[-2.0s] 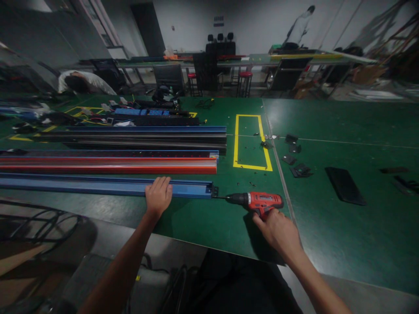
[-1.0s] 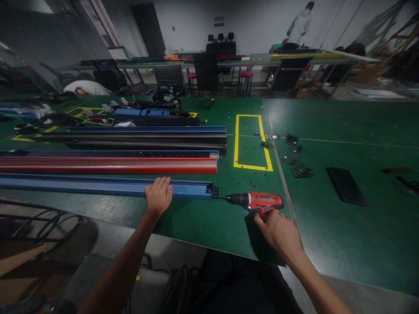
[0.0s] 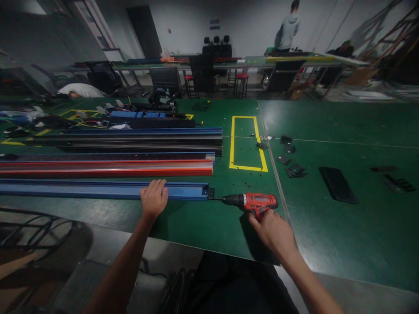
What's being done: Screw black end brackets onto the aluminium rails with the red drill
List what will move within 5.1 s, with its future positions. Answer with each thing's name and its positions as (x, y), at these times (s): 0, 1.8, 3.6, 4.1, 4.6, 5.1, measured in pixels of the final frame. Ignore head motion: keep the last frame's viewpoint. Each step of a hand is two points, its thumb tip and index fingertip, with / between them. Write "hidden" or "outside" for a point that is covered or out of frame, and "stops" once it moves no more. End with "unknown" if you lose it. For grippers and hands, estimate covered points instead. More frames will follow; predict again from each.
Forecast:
red cordless drill: (257, 204) (291, 259) hidden hidden hidden (264, 199)
blue aluminium rail with black end bracket: (105, 189) (115, 189) (115, 189) (115, 189) (115, 189) (121, 187)
left hand: (166, 188)/(167, 181) (224, 222)/(225, 222) (228, 224)/(231, 226) (232, 223)/(231, 219) (205, 201)/(203, 190) (206, 194)/(206, 185)
right hand: (251, 214)/(263, 219) (290, 271)/(279, 271) unknown

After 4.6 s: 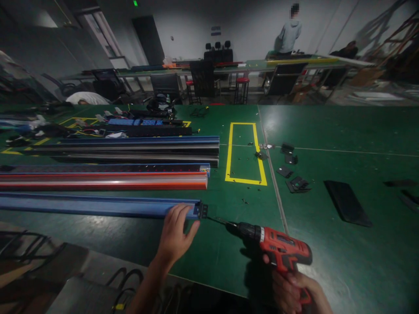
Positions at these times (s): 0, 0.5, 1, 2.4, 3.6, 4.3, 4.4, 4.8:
red cordless drill: hidden (260, 222) (259, 220) (253, 220) (295, 252) (305, 262) (308, 263) (315, 271)
blue aluminium rail with black end bracket: (101, 206) (108, 203) (111, 202) (98, 207) (47, 258) hidden hidden hidden
left hand: (196, 221)/(194, 209) (199, 211)/(198, 201) (198, 210)/(199, 200) (201, 215)/(203, 206) (201, 219)/(203, 212) (231, 230)/(234, 230) (231, 231)/(236, 226) (235, 234)/(243, 228)

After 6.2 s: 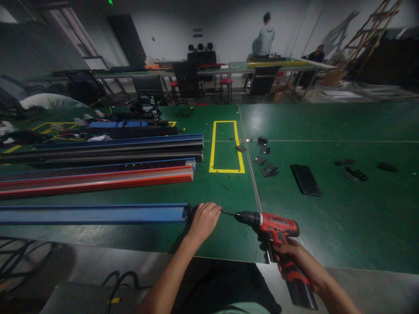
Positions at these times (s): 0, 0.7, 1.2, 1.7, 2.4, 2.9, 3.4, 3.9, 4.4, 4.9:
red cordless drill: (278, 232) (277, 227) (276, 235) (260, 233) (257, 221) (244, 211) (242, 210) stops
blue aluminium rail with black end bracket: (94, 214) (94, 214) (94, 214) (94, 214) (94, 214) (110, 190) (105, 196) (99, 202) (95, 206) (92, 210)
left hand: (219, 211)/(222, 210) (219, 211)/(223, 212) (213, 220)/(217, 223) (198, 227)/(205, 225) (196, 223)/(188, 199) (188, 214)/(191, 204) stops
right hand: (274, 246)/(276, 247) (286, 225)/(274, 231) (276, 252)/(262, 248) (263, 255)/(251, 249) (256, 238)/(248, 232) (243, 226)/(237, 222) (241, 224)/(237, 219) stops

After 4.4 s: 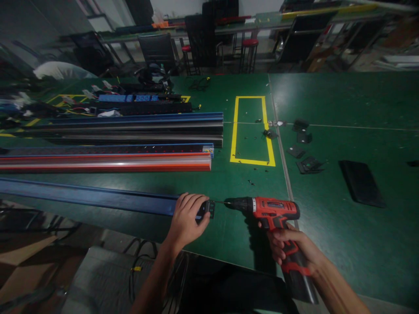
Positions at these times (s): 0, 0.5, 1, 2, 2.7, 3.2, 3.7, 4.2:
red cordless drill: (274, 216) (271, 216) (281, 220) (308, 245) (313, 250) (315, 255) stops
blue aluminium rail with black end bracket: (105, 197) (104, 197) (93, 199) stops
left hand: (206, 212)/(210, 200) (207, 213)/(209, 200) (212, 213)/(214, 197) (220, 214)/(224, 214) (221, 217)/(224, 220) (220, 219)/(222, 224) (221, 222)/(221, 229) (216, 226)/(220, 232)
right hand: (274, 235)/(268, 227) (270, 234)/(267, 227) (282, 242)/(272, 233) (314, 278)/(296, 259) (319, 286)/(300, 265) (324, 294)/(297, 267) (328, 297)/(303, 274) (329, 302)/(305, 280)

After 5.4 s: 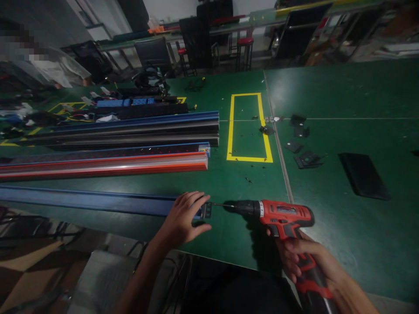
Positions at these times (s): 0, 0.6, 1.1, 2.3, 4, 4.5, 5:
red cordless drill: (283, 221) (273, 211) (272, 210) (270, 209) stops
blue aluminium rail with black end bracket: (103, 201) (109, 200) (109, 200) (109, 200) (100, 202) (93, 204) (95, 206)
right hand: (286, 246)/(272, 234) (275, 232)/(261, 222) (273, 231)/(263, 224) (271, 230)/(262, 222) (263, 218)/(270, 229) (253, 218)/(267, 223) (259, 219)/(268, 225)

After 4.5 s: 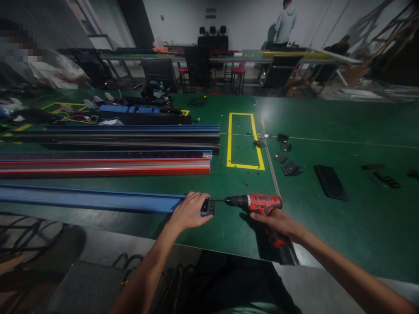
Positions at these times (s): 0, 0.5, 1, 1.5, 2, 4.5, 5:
red cordless drill: (263, 206) (263, 206) (263, 206) (262, 206) (263, 201) (270, 190) (270, 193)
blue aluminium rail with black end bracket: (105, 200) (107, 200) (105, 200) (103, 199) (103, 196) (92, 195) (92, 195)
left hand: (209, 214)/(210, 201) (210, 214)/(210, 200) (210, 215)/(209, 199) (210, 216)/(210, 198) (213, 210)/(212, 193) unknown
right hand: (251, 215)/(262, 220) (255, 216)/(263, 221) (253, 213)/(262, 220) (256, 215)/(262, 221) (255, 208)/(265, 213) (265, 198)/(270, 203) (262, 198)/(269, 205)

